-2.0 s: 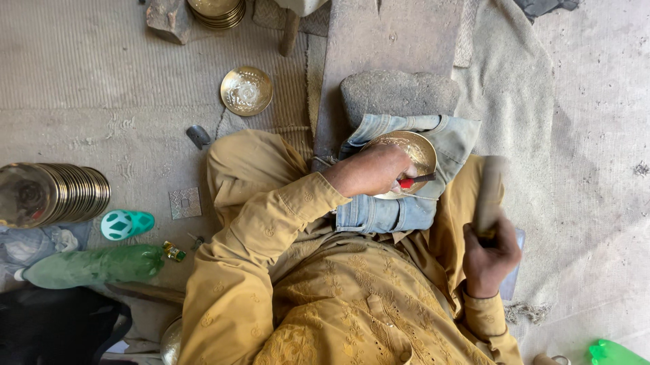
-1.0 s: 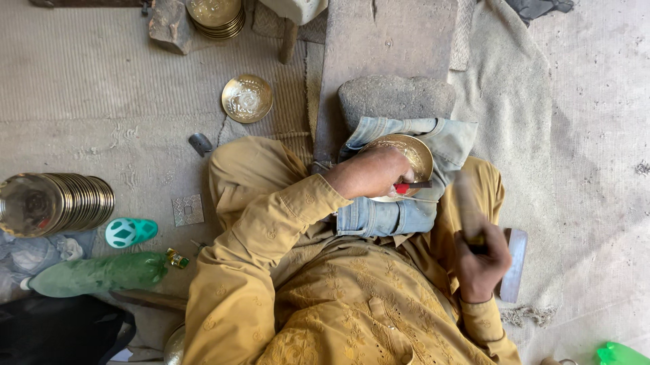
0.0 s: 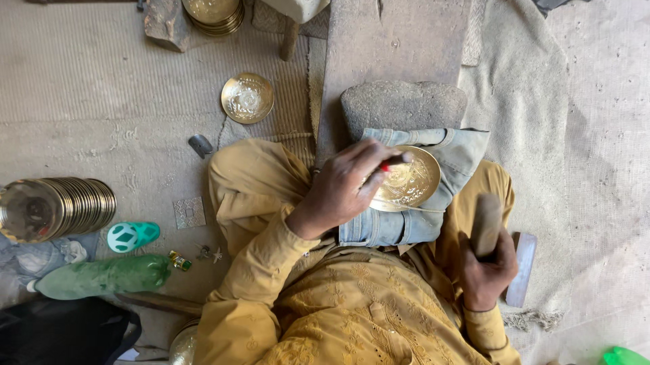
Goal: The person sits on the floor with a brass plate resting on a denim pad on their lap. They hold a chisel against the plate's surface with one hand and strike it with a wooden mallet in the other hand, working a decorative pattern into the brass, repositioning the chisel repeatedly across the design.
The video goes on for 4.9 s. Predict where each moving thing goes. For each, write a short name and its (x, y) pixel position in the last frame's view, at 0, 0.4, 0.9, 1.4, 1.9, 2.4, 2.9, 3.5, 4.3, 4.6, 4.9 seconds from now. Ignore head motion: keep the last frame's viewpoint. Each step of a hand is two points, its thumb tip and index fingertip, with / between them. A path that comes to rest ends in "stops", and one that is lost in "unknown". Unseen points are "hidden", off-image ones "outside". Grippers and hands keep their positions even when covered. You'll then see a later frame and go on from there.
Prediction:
engraved brass plate: (403, 178) (400, 174) (401, 178) (348, 158) (351, 169) (233, 182) (207, 301) hidden hidden (239, 285) (239, 285)
engraved brass plate: (248, 98) (248, 98) (248, 98) (248, 98) (248, 98) (248, 98) (248, 98) (248, 98) (292, 121) (407, 181) (404, 169)
metal chisel with red band: (388, 164) (356, 156) (346, 182) (277, 159) (289, 169) (181, 204) (174, 281) (191, 170) (242, 144) (362, 164) (366, 174)
wooden mallet stick: (485, 227) (453, 172) (467, 211) (435, 212) (482, 210) (476, 193) (462, 188) (461, 192) (481, 202) (490, 175) (488, 159)
left hand: (391, 171)/(397, 155) (355, 161)/(356, 144) (358, 170)/(354, 163) (294, 143)/(294, 154) (303, 152)/(303, 160) (188, 184)/(191, 185) (194, 271)/(184, 285) (206, 153)/(196, 169) (247, 129)/(244, 123) (384, 152)/(371, 149) (376, 160)/(369, 157)
right hand: (460, 236)/(486, 224) (426, 183)/(440, 173) (438, 177)/(453, 181) (417, 185)/(430, 179) (410, 184)/(427, 187) (404, 179)/(420, 178) (398, 180)/(415, 181) (403, 186)/(418, 185) (428, 188)/(441, 180) (434, 182)/(442, 170) (437, 176)/(444, 164)

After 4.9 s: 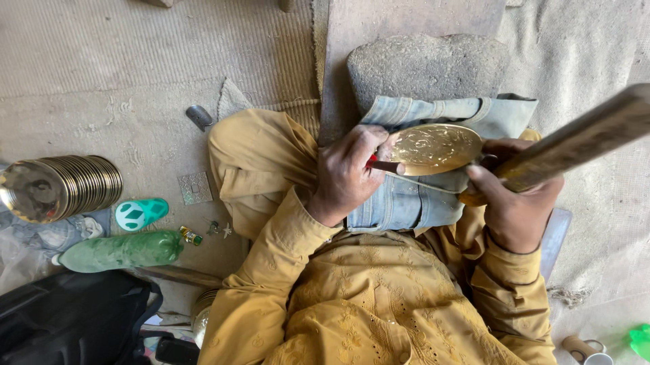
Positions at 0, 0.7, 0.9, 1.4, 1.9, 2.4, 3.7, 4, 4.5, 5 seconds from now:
engraved brass plate: (431, 150) (408, 158) (407, 159) (417, 152) stops
metal chisel with red band: (376, 164) (383, 221) (381, 205) (402, 171) (421, 160) (441, 162) (443, 168) stops
wooden mallet stick: (564, 142) (451, 134) (452, 139) (489, 169) (509, 178) (516, 189) (518, 181) (547, 174) (525, 181) (566, 172)
left hand: (391, 144)/(381, 140) (382, 200)/(379, 194) (375, 198)/(375, 189) (393, 178)/(403, 152) (427, 170)/(423, 146) (444, 167)/(459, 142) (438, 184)/(453, 154) (439, 183)/(454, 154) (441, 183)/(461, 154) (441, 185)/(465, 152)
right hand: (479, 165)/(491, 147) (445, 156)/(457, 141) (444, 163)/(457, 140) (467, 203)/(503, 167) (487, 223)/(515, 189) (505, 223)/(542, 189) (537, 216)/(555, 188) (546, 215)/(570, 187) (540, 211)/(555, 184) (540, 213)/(567, 188)

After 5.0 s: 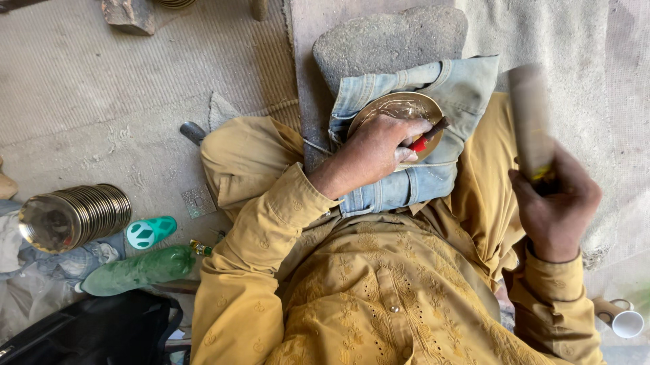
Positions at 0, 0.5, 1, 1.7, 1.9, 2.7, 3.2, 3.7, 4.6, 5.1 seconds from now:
metal chisel with red band: (420, 143) (419, 145) (418, 147) (416, 148) (415, 148) (413, 146) (401, 134) (428, 134) (425, 138) (425, 140)
wooden mallet stick: (531, 127) (493, 150) (533, 138) (495, 159) (493, 158) (493, 158) (466, 72) (483, 105) (498, 132) (548, 113)
left hand: (420, 156)/(436, 123) (412, 161)/(429, 133) (410, 160)/(427, 132) (409, 163)/(424, 140) (407, 159)/(423, 139) (410, 157)/(422, 135) (405, 147)/(404, 127) (431, 148)/(438, 104) (424, 153)/(437, 117) (421, 156)/(433, 121)
right hand: (515, 169)/(533, 140) (505, 177)/(518, 147) (500, 180)/(520, 153) (489, 184)/(506, 159) (487, 189)/(505, 161) (479, 187)/(498, 165) (447, 112)/(467, 90) (482, 151)/(506, 105) (536, 153)/(537, 141) (535, 159)/(541, 149)

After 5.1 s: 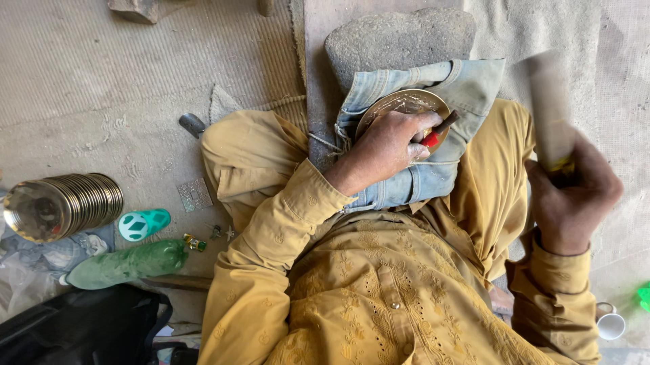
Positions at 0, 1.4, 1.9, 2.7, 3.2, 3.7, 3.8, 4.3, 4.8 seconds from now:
metal chisel with red band: (432, 138) (433, 144) (429, 147) (427, 147) (424, 146) (422, 147) (422, 149) (412, 118) (434, 133)
wooden mallet stick: (550, 117) (548, 130) (511, 150) (530, 148) (484, 156) (519, 151) (485, 159) (465, 106) (471, 66)
left hand: (427, 154)/(440, 120) (426, 158)/(444, 131) (420, 159)/(438, 136) (418, 159)/(438, 135) (417, 160)/(434, 138) (415, 161)/(430, 143) (414, 161)/(429, 142) (417, 131)/(413, 107) (435, 145)/(441, 113)
right hand: (536, 161)/(542, 151) (517, 177)/(540, 148) (502, 183)/(520, 153) (496, 186)/(517, 165) (491, 189)/(508, 170) (490, 191)/(512, 162) (486, 191)/(502, 168) (447, 148)/(467, 123) (458, 114)/(477, 77)

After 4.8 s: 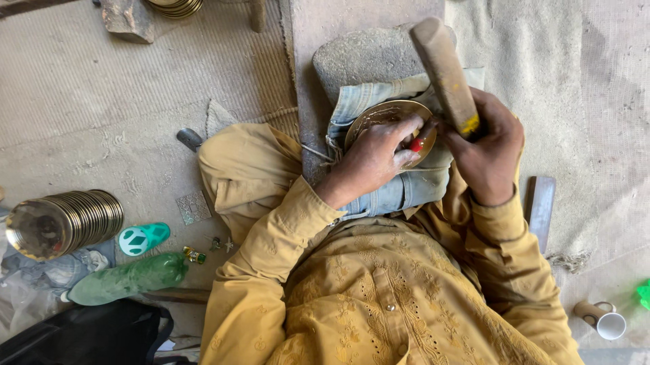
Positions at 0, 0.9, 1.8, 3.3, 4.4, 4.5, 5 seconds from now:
wooden mallet stick: (447, 80) (518, 106) (487, 136) (481, 145) (507, 146) (477, 152) (507, 149)
left hand: (419, 154)/(422, 124) (420, 154)/(421, 125) (419, 158)/(424, 130) (412, 163)/(425, 133) (407, 166)/(421, 144) stops
right hand: (438, 125)/(453, 91) (512, 152)/(521, 116) (516, 166)/(517, 134) (498, 171)/(516, 148) (489, 180)/(506, 161) (490, 181)/(506, 165) (488, 185)/(502, 170)

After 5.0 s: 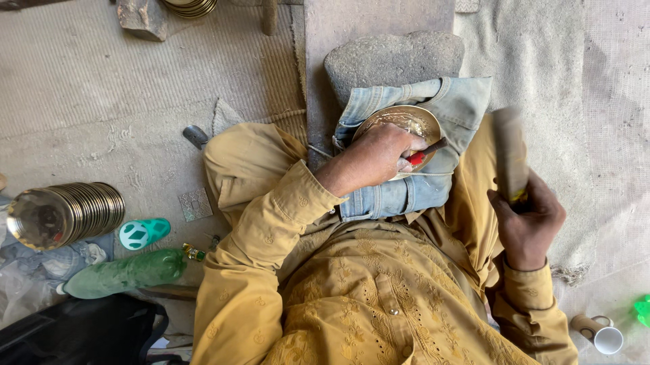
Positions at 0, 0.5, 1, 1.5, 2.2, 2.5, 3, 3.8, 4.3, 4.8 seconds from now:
metal chisel with red band: (418, 157) (415, 159) (416, 159) (402, 137) (415, 146) (418, 145) (414, 147) (416, 149) stops
wooden mallet stick: (511, 157) (476, 167) (521, 169) (441, 122) (446, 101) (454, 106) (482, 135) (525, 126) (485, 152) (513, 145)
left hand: (414, 170)/(426, 152) (409, 175)/(417, 157) (409, 171)/(412, 157) (407, 145)/(400, 128) (417, 158)/(415, 135) (420, 158)/(430, 116) (416, 160)/(422, 124) (419, 162)/(425, 126) (414, 166)/(422, 136) (412, 167)/(425, 139)
right hand: (491, 192)/(505, 177) (485, 195)/(499, 171) (482, 201)/(497, 182) (440, 153)/(455, 130) (437, 133)/(452, 115) (451, 152)/(468, 115) (512, 164)/(520, 135) (515, 173)/(528, 147) (509, 177)/(524, 153) (500, 176)/(513, 158)

